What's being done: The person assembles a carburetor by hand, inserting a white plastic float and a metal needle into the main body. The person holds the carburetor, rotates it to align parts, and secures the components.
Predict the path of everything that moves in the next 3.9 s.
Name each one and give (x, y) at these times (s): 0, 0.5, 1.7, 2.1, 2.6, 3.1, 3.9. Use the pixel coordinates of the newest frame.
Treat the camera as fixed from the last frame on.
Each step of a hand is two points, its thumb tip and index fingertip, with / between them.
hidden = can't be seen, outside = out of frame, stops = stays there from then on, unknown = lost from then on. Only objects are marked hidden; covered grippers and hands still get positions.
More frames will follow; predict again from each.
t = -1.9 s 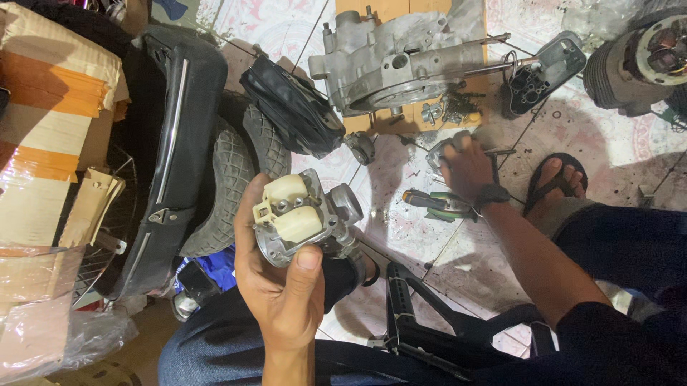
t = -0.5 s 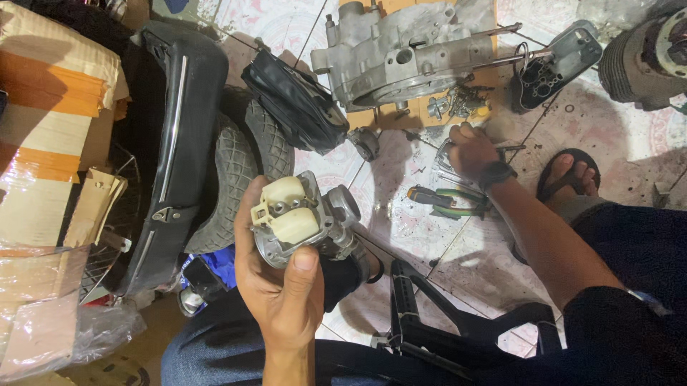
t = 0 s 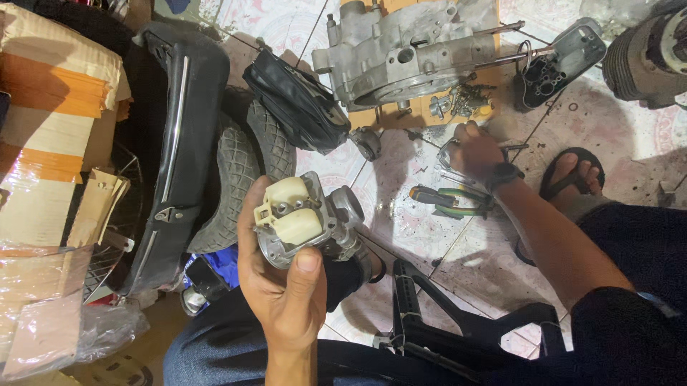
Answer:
metal carburetor with white plastic float: (302, 221) (306, 219) (369, 250) (396, 316) (422, 366) (421, 377) (410, 372)
left hand: (307, 256)/(261, 186) (310, 252)/(267, 183) (386, 277)/(332, 199) (439, 341)/(364, 236) outside/(401, 291) (449, 373)/(406, 295) (449, 369)/(403, 313)
right hand: (452, 157)/(458, 154) (451, 156)/(450, 152) (452, 124)/(459, 124) (480, 134)/(467, 120) (515, 380)/(494, 339) outside/(444, 357) outside/(432, 363)

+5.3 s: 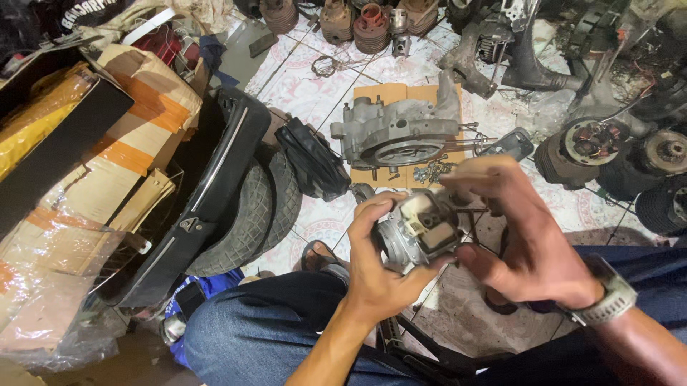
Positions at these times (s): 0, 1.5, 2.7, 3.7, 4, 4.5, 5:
metal carburetor with white plastic float: (419, 231) (433, 251) (429, 243) (413, 231) (413, 236) (423, 263) (428, 265)
left hand: (444, 257)/(388, 206) (419, 281)/(392, 226) (413, 252)/(409, 225) (386, 223)/(396, 204) (384, 227)/(400, 205) (399, 251)/(420, 231) (407, 250)/(425, 232)
right hand: (460, 252)/(448, 189) (439, 281)/(445, 230) (443, 277)/(437, 210) (475, 193)/(475, 164) (473, 202)/(479, 193) (468, 259)/(465, 238) (458, 259)/(442, 252)

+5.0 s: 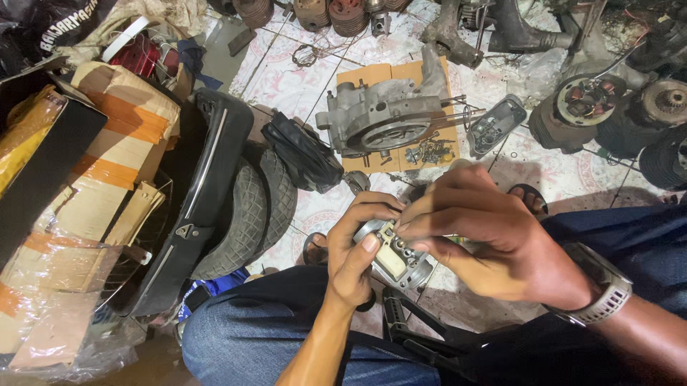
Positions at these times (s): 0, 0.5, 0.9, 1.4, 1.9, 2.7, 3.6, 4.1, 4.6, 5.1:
metal carburetor with white plastic float: (396, 254) (400, 249) (400, 248) (399, 245) (403, 245) stops
left hand: (374, 240)/(394, 219) (379, 233)/(399, 214) (380, 233)/(398, 214) (381, 228)/(400, 210) (389, 228)/(405, 211) (392, 228)/(408, 212) (395, 226)/(410, 212) (397, 227)/(410, 212) stops
right hand: (423, 245)/(407, 240) (420, 245)/(413, 221) (422, 244)/(406, 215) (415, 242)/(412, 225) (427, 240)/(427, 228) (425, 246)/(424, 230) (425, 240)/(438, 236) (422, 241)/(435, 231) (419, 229)/(451, 238) (430, 230)/(454, 237)

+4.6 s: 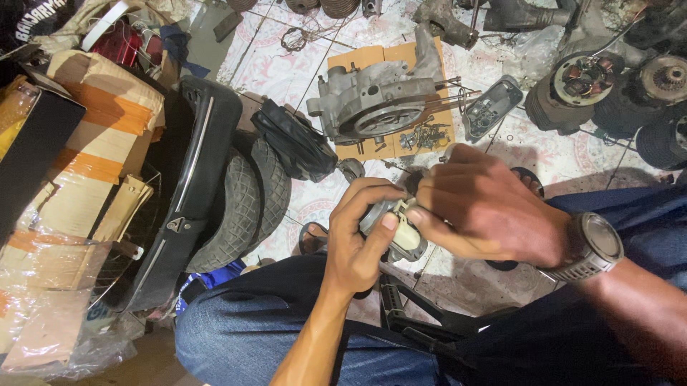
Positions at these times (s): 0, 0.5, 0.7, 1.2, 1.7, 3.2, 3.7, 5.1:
metal carburetor with white plastic float: (399, 229) (402, 232) (402, 230) (401, 230) (401, 229) (402, 218) (399, 217) (392, 208)
left hand: (392, 215)/(403, 198) (395, 218)/(406, 201) (394, 217)/(405, 199) (394, 216)/(405, 198) (393, 215)/(403, 198) (396, 215)/(392, 189) stops
right hand: (414, 217)/(447, 225) (426, 218)/(451, 224) (419, 222)/(452, 226) (417, 215)/(449, 227) (419, 220)/(440, 221) (432, 203)/(421, 199) (425, 199)/(423, 203) (401, 187)/(415, 203)

